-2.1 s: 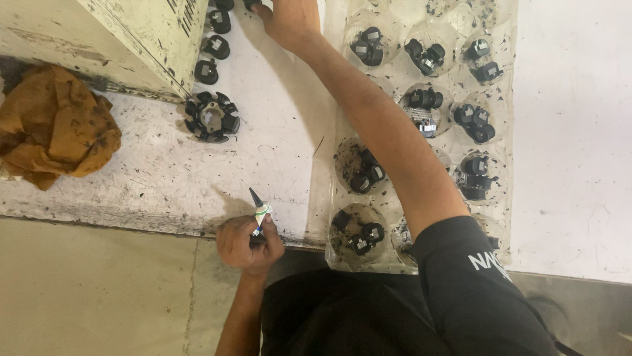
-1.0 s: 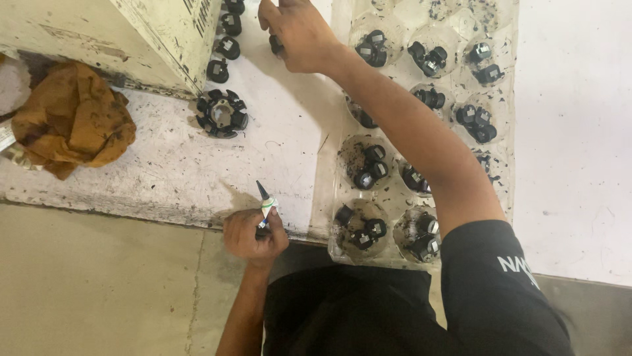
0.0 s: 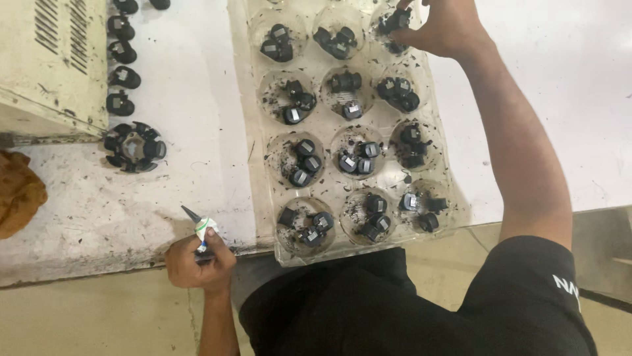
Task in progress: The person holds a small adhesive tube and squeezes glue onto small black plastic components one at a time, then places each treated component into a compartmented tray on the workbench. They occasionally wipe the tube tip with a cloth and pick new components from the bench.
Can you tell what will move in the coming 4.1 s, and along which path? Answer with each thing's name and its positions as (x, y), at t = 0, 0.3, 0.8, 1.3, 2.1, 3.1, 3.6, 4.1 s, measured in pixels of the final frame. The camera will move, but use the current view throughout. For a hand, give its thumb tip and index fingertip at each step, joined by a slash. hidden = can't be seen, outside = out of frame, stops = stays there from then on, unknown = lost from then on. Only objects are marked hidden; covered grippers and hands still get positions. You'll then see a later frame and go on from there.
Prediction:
adhesive tube: (203, 228) (195, 228) (190, 233) (192, 229) (214, 224) (222, 227) (220, 234) (223, 234)
small black plastic component: (397, 20) (390, 31) (386, 26) stops
small black plastic component: (124, 77) (124, 77) (124, 77) (124, 77) (124, 77) (174, 71) hidden hidden
left hand: (207, 228)/(203, 238) (199, 229)/(194, 236) (195, 232)/(190, 241) (197, 229)/(190, 237) (217, 225)/(213, 233) (224, 229)/(220, 236) (222, 235)/(219, 245) (225, 235)/(222, 245)
right hand: (394, 41)/(405, 15) (387, 53)/(394, 29) (386, 49)/(389, 26) (414, 75)/(420, 66) (289, 74)/(281, 56) (189, 79)/(187, 52) unknown

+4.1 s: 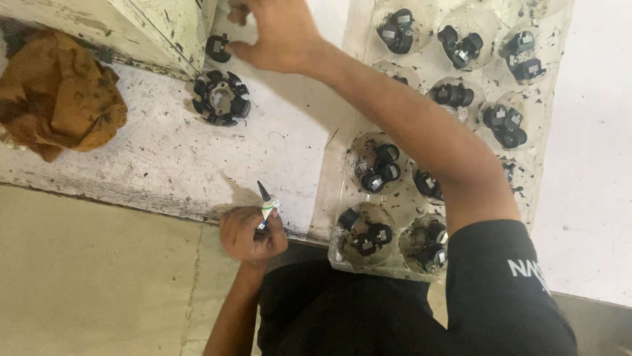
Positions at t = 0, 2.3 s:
right hand: (242, 46)/(243, 16) (250, 14)/outside

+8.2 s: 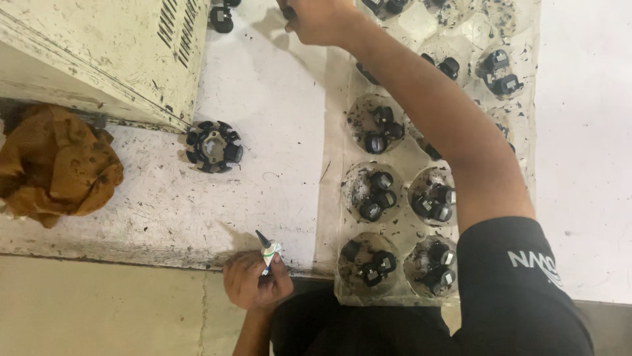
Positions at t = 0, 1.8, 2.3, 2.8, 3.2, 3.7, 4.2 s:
adhesive tube: (270, 252) (255, 243) (266, 244) (273, 246) (266, 241) (253, 234) (242, 234)
small black plastic component: (221, 19) (221, 19) (221, 19) (246, 48) (263, 68) hidden hidden
left hand: (271, 252)/(266, 259) (256, 242)/(252, 249) (266, 244)/(261, 252) (273, 246)/(268, 254) (267, 242)/(262, 249) (255, 234)/(248, 242) (245, 234)/(239, 241)

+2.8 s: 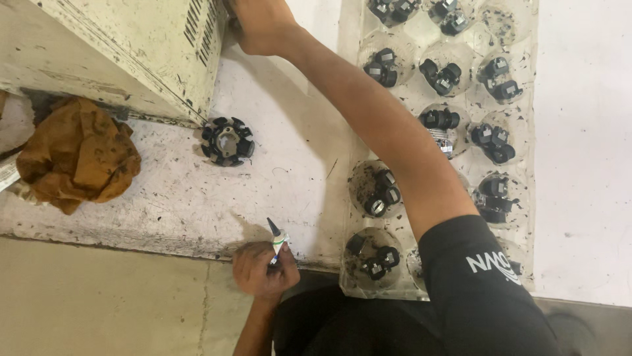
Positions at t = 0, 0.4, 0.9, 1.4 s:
adhesive tube: (278, 242) (272, 238) (259, 231) (249, 231)
small black plastic component: (258, 52) (274, 71) hidden hidden
left hand: (279, 242)/(274, 249) (273, 239)/(267, 245) (261, 231)/(255, 238) (251, 231)/(246, 237)
right hand: (236, 30)/(237, 13) (271, 76)/(276, 58) (282, 64)/(276, 43) (390, 11)/(397, 11)

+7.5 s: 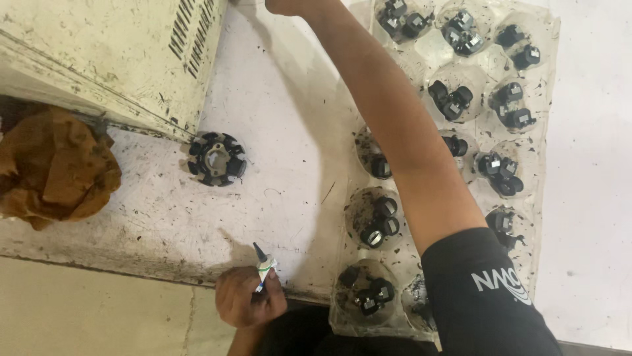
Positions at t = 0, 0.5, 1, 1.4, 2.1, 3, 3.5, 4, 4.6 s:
adhesive tube: (266, 266) (262, 260) (245, 249) (235, 244) (232, 241) (357, 276) (492, 322) (334, 56) (323, 152)
clear compartmented tray: (446, 153) (446, 153) (446, 153) (446, 153) (446, 153) (454, 168) (461, 153) (471, 148) (463, 165)
small black plastic component: hidden (270, 22) (401, 29) (487, 35) (483, 39) hidden hidden hidden hidden
left hand: (266, 268)/(261, 276) (262, 262)/(257, 269) (249, 250)/(242, 255) (239, 245)/(232, 251) (236, 243)/(228, 247) (354, 281)/(356, 277) (493, 325)/(480, 320) (338, 52)/(325, 53) (323, 150)/(319, 152)

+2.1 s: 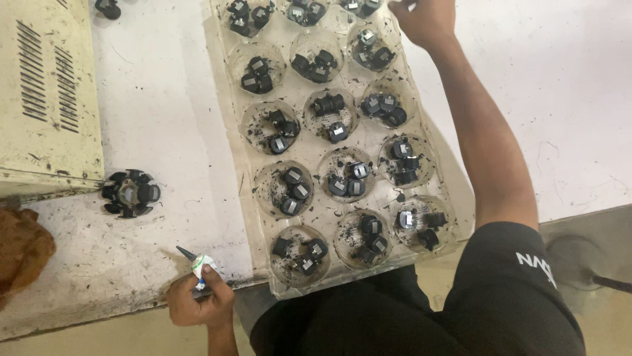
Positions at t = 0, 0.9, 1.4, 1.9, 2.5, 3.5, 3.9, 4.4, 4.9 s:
adhesive tube: (200, 265) (315, 250) (455, 243) (223, 70) (248, 155) (392, 223) (380, 218) (378, 220) (388, 267)
clear compartmented tray: (331, 117) (341, 120) (373, 107) (379, 99) (379, 116) (382, 150) stops
small black plastic component: (258, 65) (258, 65) (258, 65) (258, 65) (258, 65) (258, 65) (324, 202) (310, 201) (334, 254)
left hand: (203, 265)/(200, 272) (312, 255)/(316, 252) (456, 245)/(446, 246) (224, 65)/(214, 71) (246, 153)/(246, 156) (351, 262)/(337, 249) (328, 225)/(325, 198) (318, 224)/(316, 201) (348, 272)/(331, 247)
right hand: (391, 4)/outside (485, 208)/(507, 209) (515, 174)/(529, 165) (512, 161)/(534, 147) (520, 121)/(537, 100) (392, 230)/(390, 220) (380, 225)/(396, 221) (386, 223)/(390, 210) (388, 268)/(407, 268)

